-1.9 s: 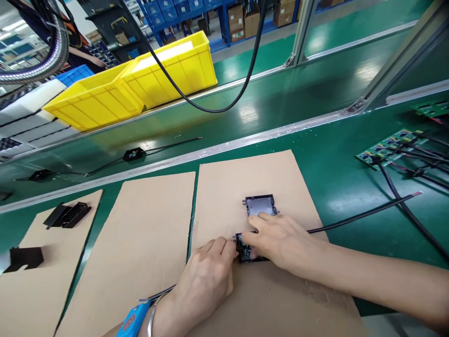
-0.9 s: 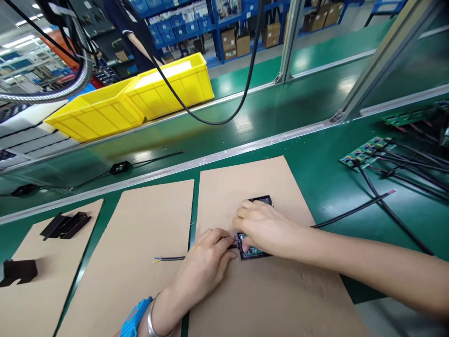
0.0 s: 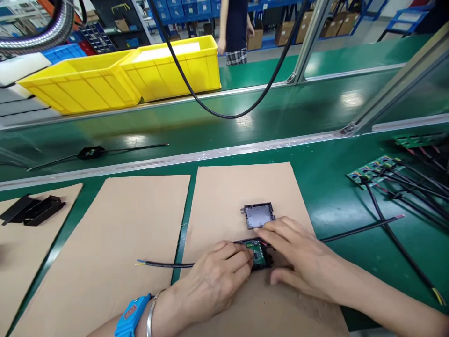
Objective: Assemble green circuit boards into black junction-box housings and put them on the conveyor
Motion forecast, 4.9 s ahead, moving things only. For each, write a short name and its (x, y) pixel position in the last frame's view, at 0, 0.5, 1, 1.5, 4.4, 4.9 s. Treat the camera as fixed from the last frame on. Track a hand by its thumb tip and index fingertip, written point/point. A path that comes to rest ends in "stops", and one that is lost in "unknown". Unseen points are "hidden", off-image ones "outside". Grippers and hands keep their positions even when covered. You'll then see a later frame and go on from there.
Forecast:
black junction-box housing: (253, 254) (253, 253) (250, 254) (258, 254) (137, 138) (137, 138)
green circuit board with cables: (255, 253) (253, 251) (250, 253) (259, 257) (136, 137) (136, 137)
black junction-box housing: (44, 211) (44, 211) (44, 211) (44, 211) (2, 241) (11, 242)
left hand: (242, 272)/(254, 269) (239, 273)/(252, 270) (239, 273)/(254, 271) (244, 281)/(262, 256) (16, 247)/(10, 237) (1, 222)/(9, 214)
right hand: (274, 268)/(261, 240) (282, 252)/(273, 266) (288, 245)/(282, 262) (279, 250)/(274, 259) unknown

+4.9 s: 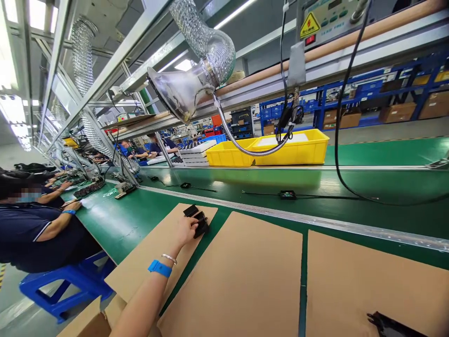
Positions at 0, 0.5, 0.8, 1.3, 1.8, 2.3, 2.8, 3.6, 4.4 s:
black junction-box housing: (394, 328) outside outside outside stops
black junction-box housing: (201, 227) (279, 272) outside outside (423, 336) (419, 335) stops
black junction-box housing: (199, 218) (275, 249) (394, 292) (388, 283) stops
left hand: (200, 215)/(200, 212) (276, 264)/(280, 257) (396, 308)/(407, 313) (399, 296)/(383, 282) unknown

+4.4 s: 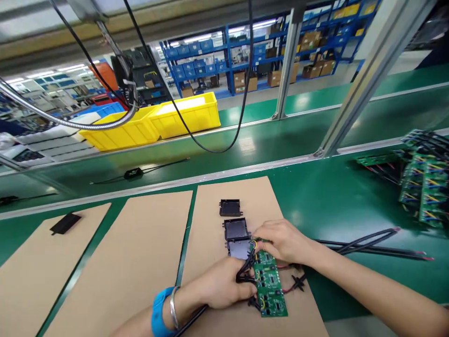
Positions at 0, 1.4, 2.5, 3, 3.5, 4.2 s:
green circuit board with cables: (262, 253) (247, 237) (227, 218) (226, 217) (230, 220) (230, 225)
green circuit board with cables: (266, 268) (256, 264) stops
green circuit board with cables: (269, 284) (264, 269) stops
green circuit board with cables: (272, 303) (284, 304) stops
left hand: (256, 292)/(260, 289) (227, 253)/(236, 244) (224, 232)/(227, 217) (219, 229)/(225, 219) (214, 228)/(219, 232) (215, 228)/(219, 231)
right hand: (257, 246)/(256, 246) (264, 248)/(270, 250) (240, 221)/(238, 225) (236, 222)/(234, 223) (234, 220)/(233, 224) (226, 222)/(225, 218)

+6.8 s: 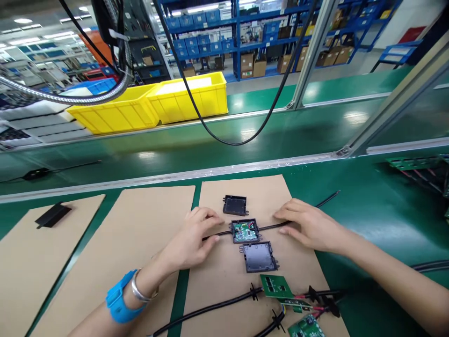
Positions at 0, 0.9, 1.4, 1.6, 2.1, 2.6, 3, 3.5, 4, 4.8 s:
black junction-box housing: (245, 230) (205, 160) stops
black junction-box housing: (235, 205) (236, 206) (242, 226) stops
green circuit board with cables: (245, 230) (205, 160) stops
green circuit board with cables: (276, 286) (276, 286) (281, 288) (271, 268) (255, 244) (255, 257) (252, 257) (251, 260) (253, 263) (261, 255)
left hand: (220, 236)/(228, 223) (233, 219)/(238, 197) (268, 294)/(273, 282) (261, 272)/(268, 271) (252, 251)/(250, 255) (247, 273)/(250, 246) (238, 267)/(245, 248) (228, 264)/(238, 267) (229, 257)/(238, 260) (250, 272)/(264, 269)
right hand: (282, 227)/(273, 220) (292, 273)/(289, 263) (299, 305)/(301, 306) (293, 282)/(297, 290) (268, 257)/(256, 250) (266, 254)/(260, 254) (264, 252)/(258, 253) (260, 252)/(256, 254) (246, 253)/(246, 238) (268, 269)/(257, 246)

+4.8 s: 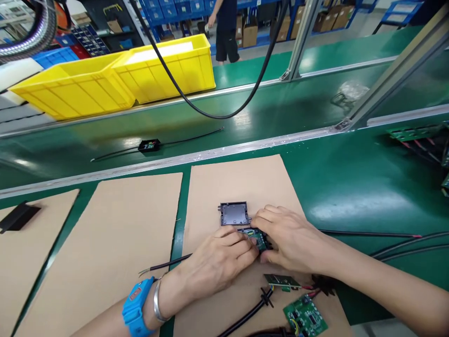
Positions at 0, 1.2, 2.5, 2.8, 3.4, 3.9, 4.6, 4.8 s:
left hand: (246, 259)/(259, 255) (243, 262)/(254, 258) (247, 266)/(258, 253) (242, 263)/(257, 247) (249, 266)/(263, 239) (249, 268)/(266, 239) (240, 264)/(241, 228) (242, 258)/(239, 228)
right hand: (264, 253)/(252, 231) (283, 240)/(277, 249) (280, 239)/(272, 241) (280, 242)/(274, 245) (282, 244)/(270, 240) (280, 242)/(269, 240) (307, 240)/(296, 233) (312, 230)/(303, 229)

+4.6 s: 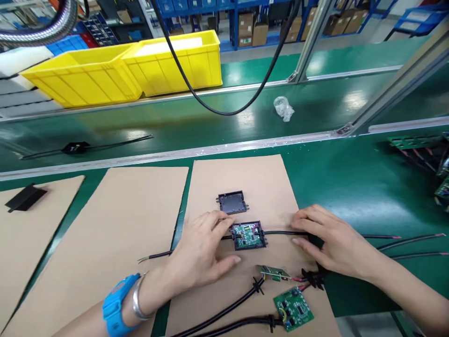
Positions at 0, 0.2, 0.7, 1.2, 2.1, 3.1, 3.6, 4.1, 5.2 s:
black junction-box housing: (248, 235) (249, 233) (187, 126) stops
black junction-box housing: (232, 202) (232, 202) (232, 202) (258, 234) (246, 228) (244, 223) (247, 222) (249, 224) (240, 231)
green circuit board with cables: (248, 235) (249, 233) (187, 126) stops
green circuit board with cables: (274, 273) (274, 273) (274, 273) (271, 252) (245, 227) (242, 225) (241, 226) (241, 228) (236, 233)
left hand: (235, 252)/(238, 219) (236, 248)/(236, 220) (226, 174)/(222, 147) (270, 284)/(262, 225) (236, 244)/(237, 216) (225, 229)/(226, 238) (223, 232)/(231, 231) (224, 223)/(232, 225) (223, 225)/(227, 228)
right hand: (299, 234)/(290, 228) (305, 226)/(296, 224) (304, 164)/(299, 154) (286, 255)/(297, 270) (258, 223)/(252, 225) (251, 223)/(252, 230) (252, 222)/(249, 228) (252, 222)/(246, 224) (237, 220)/(235, 217)

